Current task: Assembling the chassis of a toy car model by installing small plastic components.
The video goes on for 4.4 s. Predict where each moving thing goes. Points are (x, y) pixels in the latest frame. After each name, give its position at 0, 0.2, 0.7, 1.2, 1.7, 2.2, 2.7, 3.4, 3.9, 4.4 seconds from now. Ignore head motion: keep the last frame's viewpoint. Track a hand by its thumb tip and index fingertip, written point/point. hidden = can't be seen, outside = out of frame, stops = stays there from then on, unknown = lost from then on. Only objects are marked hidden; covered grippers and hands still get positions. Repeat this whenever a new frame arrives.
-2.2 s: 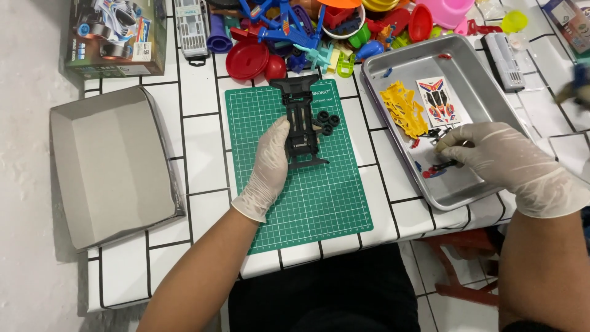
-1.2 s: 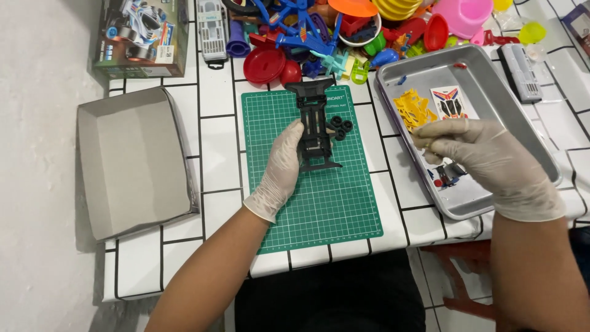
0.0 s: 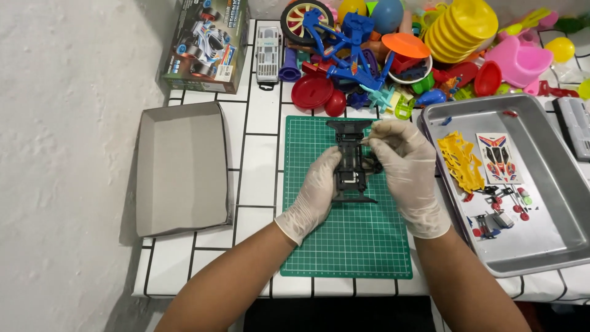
black toy car chassis: (350, 162) (350, 164) (349, 170) (347, 168) (345, 169) (337, 172) (337, 174) (340, 175) (343, 177) (345, 177)
small copper terminal clip: (365, 140) (361, 144) (352, 146) (346, 146) (346, 147) (342, 150) (338, 153) hidden hidden hidden
left hand: (346, 152)/(352, 144) (338, 156)/(350, 145) (342, 158)/(352, 142) (339, 158)/(349, 143) (336, 153)/(348, 146) (331, 151)/(337, 157) (331, 153)/(335, 158) (335, 154)/(338, 158) (340, 155)/(343, 159) (339, 159)/(345, 160)
right hand: (367, 139)/(375, 125) (360, 144)/(369, 131) (353, 146)/(364, 136) (347, 149)/(355, 139) (349, 148)/(354, 140) (344, 152)/(346, 140) (342, 155)/(344, 152) (347, 156)/(367, 127) (342, 157)/(357, 131) (343, 155)/(361, 133)

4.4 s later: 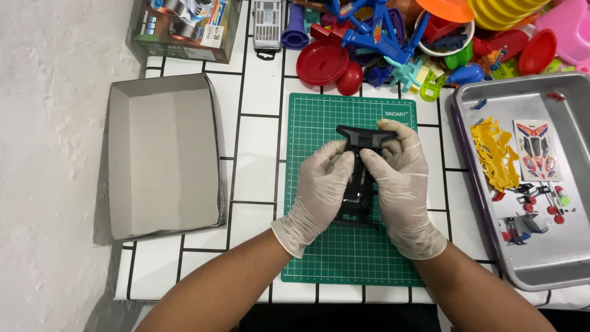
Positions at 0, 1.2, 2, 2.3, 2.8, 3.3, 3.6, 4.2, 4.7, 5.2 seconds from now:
left hand: (354, 154)/(361, 155) (350, 152)/(356, 153) (345, 145)/(347, 151) (349, 149)/(350, 154) (353, 151)/(354, 157) (348, 149)/(351, 151) (347, 150)/(349, 149) (343, 149)/(347, 146) (348, 146)/(357, 134) (356, 148)/(365, 133)
right hand: (359, 150)/(382, 123) (365, 148)/(375, 121) (358, 155)/(360, 153) (363, 152)/(364, 152) (366, 152)/(367, 157) (365, 154)/(366, 149) (377, 140)/(388, 119) (372, 141)/(383, 125) (382, 136)/(392, 123) (380, 136)/(391, 121)

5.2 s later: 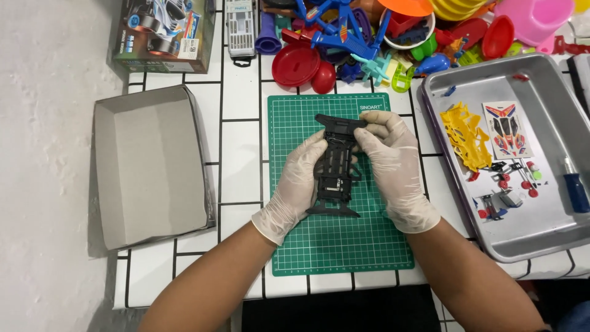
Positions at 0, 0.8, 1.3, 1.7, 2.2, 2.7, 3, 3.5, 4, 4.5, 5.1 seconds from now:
small black plastic switch piece: hidden hidden hidden hidden (537, 189) (430, 174) (364, 142) (356, 140) stops
left hand: (333, 143)/(340, 128) (322, 139)/(333, 124) (324, 139)/(344, 128) (322, 141)/(343, 129) (322, 141)/(343, 128) (327, 144)/(343, 137) (330, 144)/(350, 142) (333, 144)/(352, 141) (333, 143)/(351, 139) (333, 143)/(352, 146) (333, 143)/(352, 149)
right hand: (355, 129)/(365, 115) (375, 116)/(374, 139) (565, 180)/(550, 170) (546, 188)/(538, 181) (550, 191)/(549, 195) (444, 176)/(445, 174) (373, 143)/(377, 147) (360, 137)/(364, 137) stops

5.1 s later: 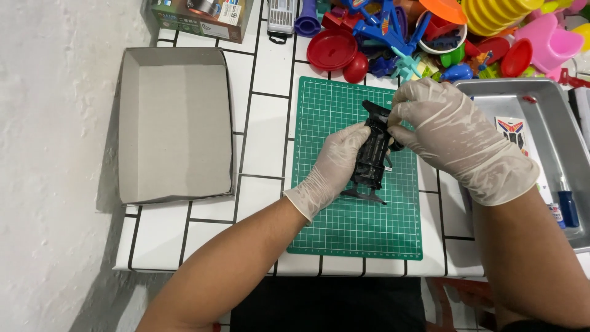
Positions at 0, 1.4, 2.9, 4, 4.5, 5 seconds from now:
small black plastic switch piece: (385, 127) (383, 128) (375, 136) (372, 128) hidden hidden
left hand: (369, 127)/(385, 136) (369, 129)/(383, 126) (365, 125)/(370, 138) (366, 130)/(372, 134) (364, 127)/(370, 134) (363, 127)/(366, 132)
right hand: (392, 127)/(394, 124) (390, 128)/(390, 125) (378, 138)/(384, 129) (377, 133)/(379, 125) (388, 132)/(378, 122) (388, 135)/(375, 121)

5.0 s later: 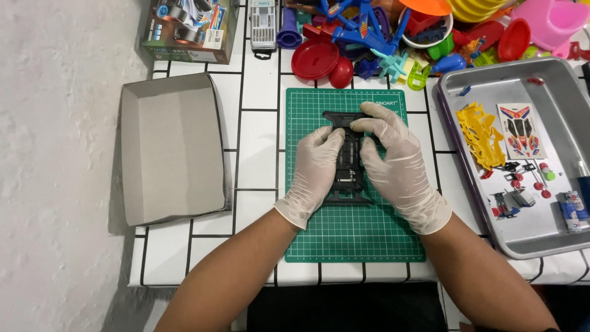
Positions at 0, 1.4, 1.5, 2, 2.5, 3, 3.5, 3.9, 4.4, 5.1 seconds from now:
black toy car chassis: (348, 160) (348, 158) (348, 158) (348, 158) (345, 158) (344, 154) (340, 149) stops
small silver motor: (524, 198) (524, 198) (524, 198) (524, 198) (524, 198) (524, 198) (524, 198) (524, 198) (524, 198) (564, 196)
left hand: (347, 132)/(352, 136) (346, 128)/(351, 127) (348, 127)/(352, 124) (346, 128)/(356, 123) (349, 129)/(355, 121) (353, 127)/(363, 117) (334, 122)/(346, 114) (331, 120)/(354, 119) stops
right hand: (368, 138)/(352, 127) (373, 135)/(357, 123) (373, 136)/(358, 123) (379, 134)/(361, 122) (380, 135)/(361, 123) (381, 128)/(389, 129) (403, 153)/(412, 139) (586, 190)/outside (532, 208)/(541, 181) (572, 204)/(575, 178)

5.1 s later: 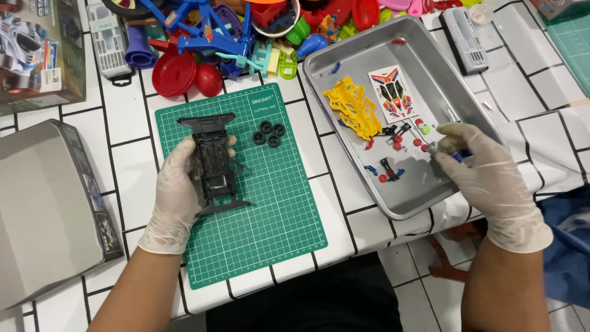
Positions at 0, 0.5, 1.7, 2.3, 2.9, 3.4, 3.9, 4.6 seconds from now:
small silver motor: (435, 149) (416, 171) stops
small brass contact piece: hidden hidden hidden hidden (385, 156) (264, 184) (208, 183) (202, 179)
left hand: (190, 139)/(218, 128) (191, 138)/(218, 127) (189, 138)/(220, 129) (191, 139)/(220, 130) (191, 139)/(219, 129) (183, 140)/(209, 126) (186, 141)/(204, 122) (188, 138)/(204, 122)
right hand: (441, 156)/(439, 131) (427, 158)/(414, 145) (416, 156)/(401, 147) (402, 156)/(390, 150) (393, 154)/(390, 155) (271, 186)/(268, 186) (213, 182)/(209, 180) (209, 174)/(203, 176)

